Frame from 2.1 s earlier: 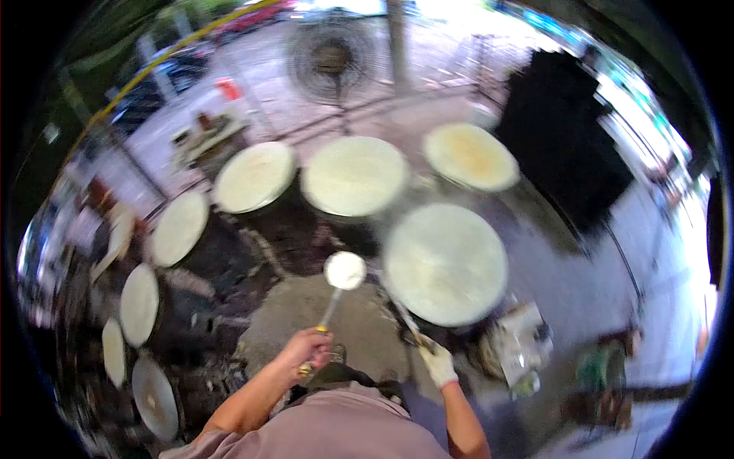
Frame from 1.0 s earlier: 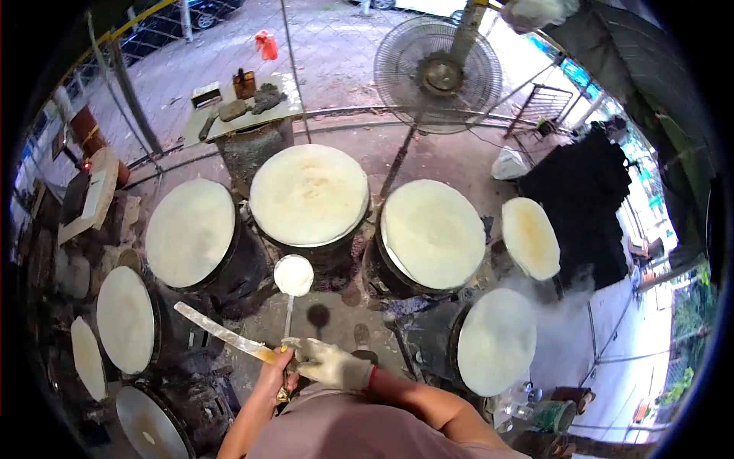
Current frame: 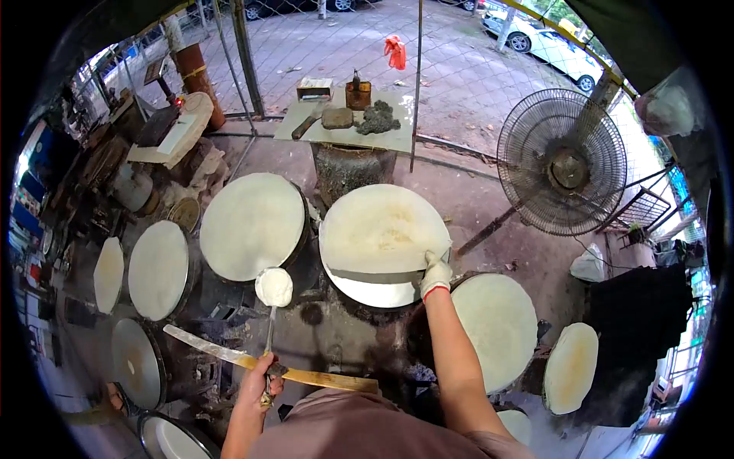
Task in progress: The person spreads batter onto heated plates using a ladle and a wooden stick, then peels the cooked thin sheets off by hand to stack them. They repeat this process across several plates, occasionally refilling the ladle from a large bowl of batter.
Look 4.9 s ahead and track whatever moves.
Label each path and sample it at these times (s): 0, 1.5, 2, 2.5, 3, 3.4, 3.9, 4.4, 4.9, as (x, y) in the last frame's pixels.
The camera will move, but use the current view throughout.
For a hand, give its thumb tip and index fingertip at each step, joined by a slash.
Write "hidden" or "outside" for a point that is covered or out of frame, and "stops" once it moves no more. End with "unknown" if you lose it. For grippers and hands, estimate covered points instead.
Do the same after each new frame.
metal ladle with yellow handle: (271, 325) (423, 343) (425, 351) (374, 332) (341, 320) (348, 326) (415, 347) (482, 364) (479, 373)
long flat wooden stick: (270, 368) (403, 388) (412, 398) (356, 373) (319, 363) (329, 368) (390, 391) (454, 411) (454, 423)
thin round cooked sheet with browned center: (384, 232) (601, 371) (586, 378) (577, 373) (577, 373) (577, 373) (577, 373) hidden hidden
thin round pale cooked sheet: (495, 329) (495, 329) (495, 329) (490, 336) (492, 334) (520, 327) (605, 350) (576, 376) (573, 370)
left hand: (269, 354)/(274, 362) (399, 366)/(403, 375) (406, 376)/(406, 384) (358, 356)/(360, 363) (324, 348)/(326, 355) (332, 354)/(334, 359) (393, 374)/(394, 380) (459, 391)/(458, 398) (457, 403)/(453, 408)
right hand: (427, 253)/(426, 253) (577, 391)/(577, 386) (558, 391)/(565, 385) (455, 379)/(467, 370) (466, 355)/(470, 353) (552, 341)/(556, 341) (630, 394)/(627, 391) (574, 418)/(571, 418) (559, 412)/(559, 410)

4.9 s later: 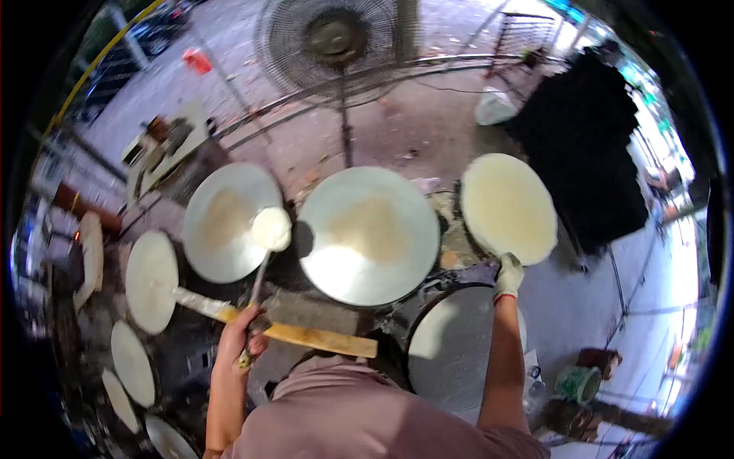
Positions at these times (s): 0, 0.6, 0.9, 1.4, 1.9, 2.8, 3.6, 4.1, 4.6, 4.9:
metal ladle with yellow handle: (262, 270) (183, 336) (174, 347) (205, 326) (365, 245) (349, 201) (305, 186) (285, 198) (269, 185) (252, 193)
long flat wooden stick: (273, 329) (172, 367) (168, 374) (268, 308) (414, 311) (378, 251) (380, 243) (350, 222) (381, 233) (374, 234)
left hand: (252, 307)/(262, 314) (189, 362)/(192, 366) (182, 368)/(185, 371) (211, 356)/(210, 361) (341, 298)/(342, 290) (315, 225)/(322, 208) (266, 200)/(281, 186) (243, 222)/(256, 206) (250, 235)/(253, 224) (249, 244)/(253, 242)
right hand: (505, 257)/(506, 254) (192, 383)/(194, 356) (193, 385)/(186, 366) (280, 342)/(278, 320) (405, 322)/(402, 323) (369, 269)/(371, 264) (368, 256)/(375, 252) (347, 241)/(352, 237) (377, 240)/(377, 236) (375, 243)/(376, 238)

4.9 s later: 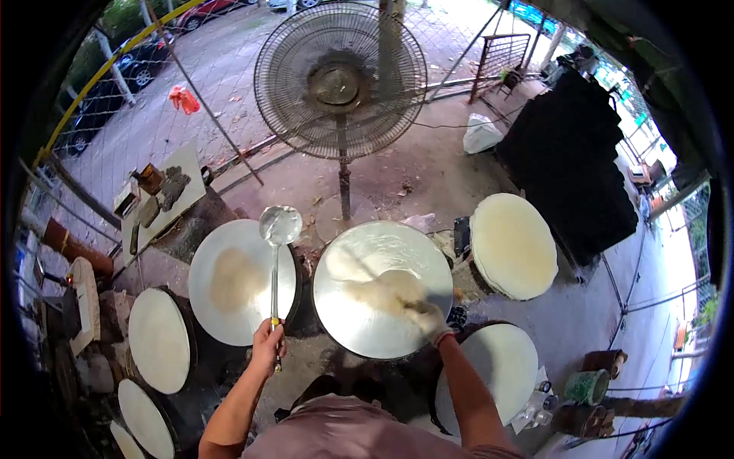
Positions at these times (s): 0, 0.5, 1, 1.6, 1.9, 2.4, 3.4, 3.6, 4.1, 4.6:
metal ladle with yellow handle: (275, 271) (272, 310) (325, 348) (329, 368) (302, 371) (197, 373) (265, 406) (303, 409) (323, 403) (290, 388)
long flat wooden stick: (404, 298) (413, 296) (401, 316) (433, 325) (404, 363) (325, 374) (401, 383) (395, 384) (423, 369) (438, 349)
left hand: (281, 328)/(284, 324) (291, 360)/(290, 356) (316, 405)/(309, 395) (312, 421)/(307, 412) (283, 425)/(279, 412) (211, 423)/(212, 416) (276, 449)/(277, 439) (307, 455)/(309, 444) (317, 450)/(322, 440) (284, 437)/(291, 427)
right hand: (407, 307)/(405, 301) (404, 301)/(398, 297) (419, 320)/(412, 318) (429, 338)/(424, 331) (409, 387)/(404, 378) (314, 377)/(319, 376) (392, 395)/(391, 394) (397, 399)/(399, 397) (419, 388)/(422, 385) (433, 357)/(438, 347)

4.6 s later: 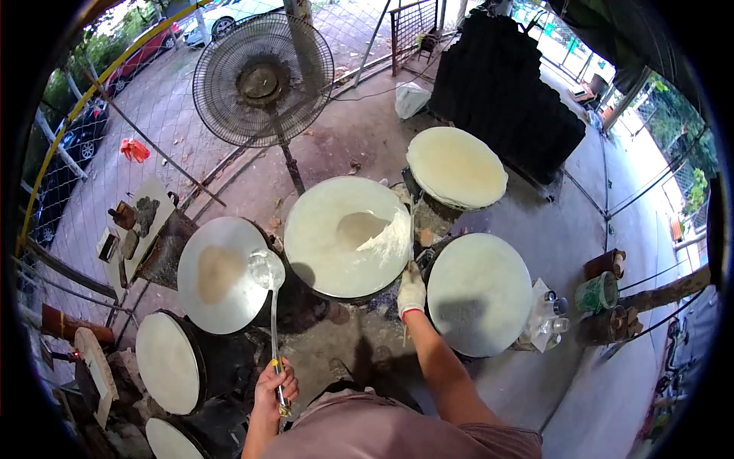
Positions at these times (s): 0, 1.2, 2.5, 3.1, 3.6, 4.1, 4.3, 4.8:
metal ladle with yellow handle: (274, 316) (302, 318) (314, 287) (265, 401) outside outside outside outside
long flat wooden stick: (411, 264) (391, 263) (400, 284) (331, 329) (279, 452) outside outside outside
left hand: (282, 373)/(287, 363) (305, 361)/(307, 357) (324, 335)/(326, 334) (291, 414)/(295, 421) outside outside outside outside
right hand: (408, 271)/(410, 263) (394, 271)/(395, 266) (401, 299)/(398, 296) (352, 336)/(344, 327) (302, 453)/(291, 447) outside outside outside

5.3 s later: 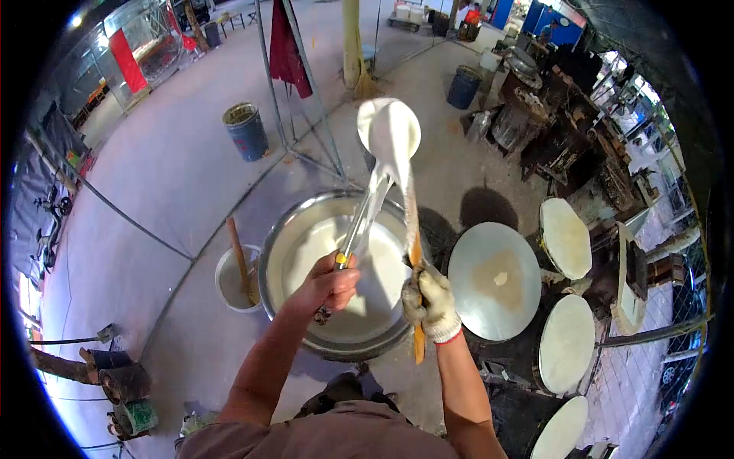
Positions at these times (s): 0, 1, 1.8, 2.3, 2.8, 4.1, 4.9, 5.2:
metal ladle with yellow handle: (365, 201) (330, 359) (354, 362) (503, 430) outside outside outside outside
long flat wooden stick: (414, 247) (395, 349) (415, 346) (506, 436) outside outside outside outside
left hand: (354, 273)/(345, 274) (335, 389)/(325, 403) (348, 407)/(344, 411) (478, 452)/(471, 455) outside outside outside outside
right hand: (424, 276)/(409, 270) (408, 372)/(406, 366) (422, 377)/(424, 361) (497, 455)/(498, 446) outside outside outside outside

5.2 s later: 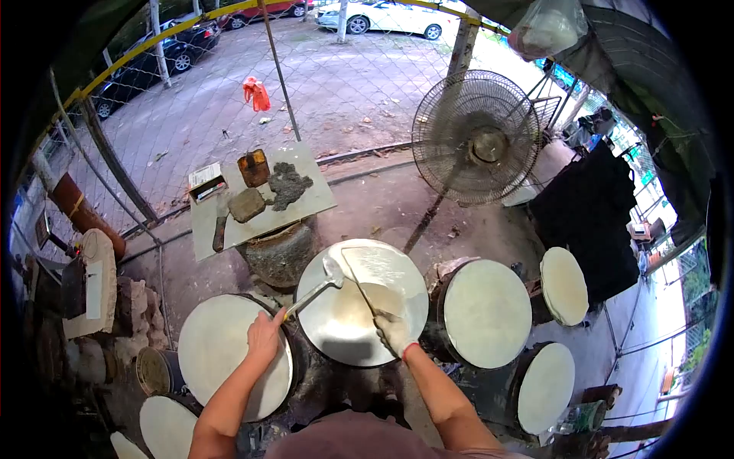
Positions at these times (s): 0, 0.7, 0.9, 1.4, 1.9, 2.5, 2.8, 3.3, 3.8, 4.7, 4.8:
metal ladle with yellow handle: (310, 296) (297, 314) (280, 309) (284, 337) (312, 354) (349, 381) (353, 381) (306, 394) (225, 457) (346, 454) (366, 450)
long flat wooden stick: (369, 304) (369, 304) (393, 289) (370, 308) (383, 324) (415, 291) (421, 315) (371, 383) (341, 390) (422, 366) (418, 376)
left hand: (272, 328)/(284, 310) (290, 366)/(285, 347) (298, 364)/(297, 358) (318, 376)/(316, 377) (341, 401)/(331, 400) (367, 433)/(359, 430) (366, 434)/(358, 430) (329, 451)/(323, 447) outside outside outside
right hand: (378, 322)/(376, 318) (381, 318)/(378, 317) (402, 299)/(399, 294) (390, 311)/(383, 313) (420, 319)/(419, 323) (417, 292)/(412, 291) (427, 320)/(420, 320) (379, 395)/(375, 389) (341, 400)/(343, 395) (427, 383)/(425, 377) (428, 389)/(425, 383)

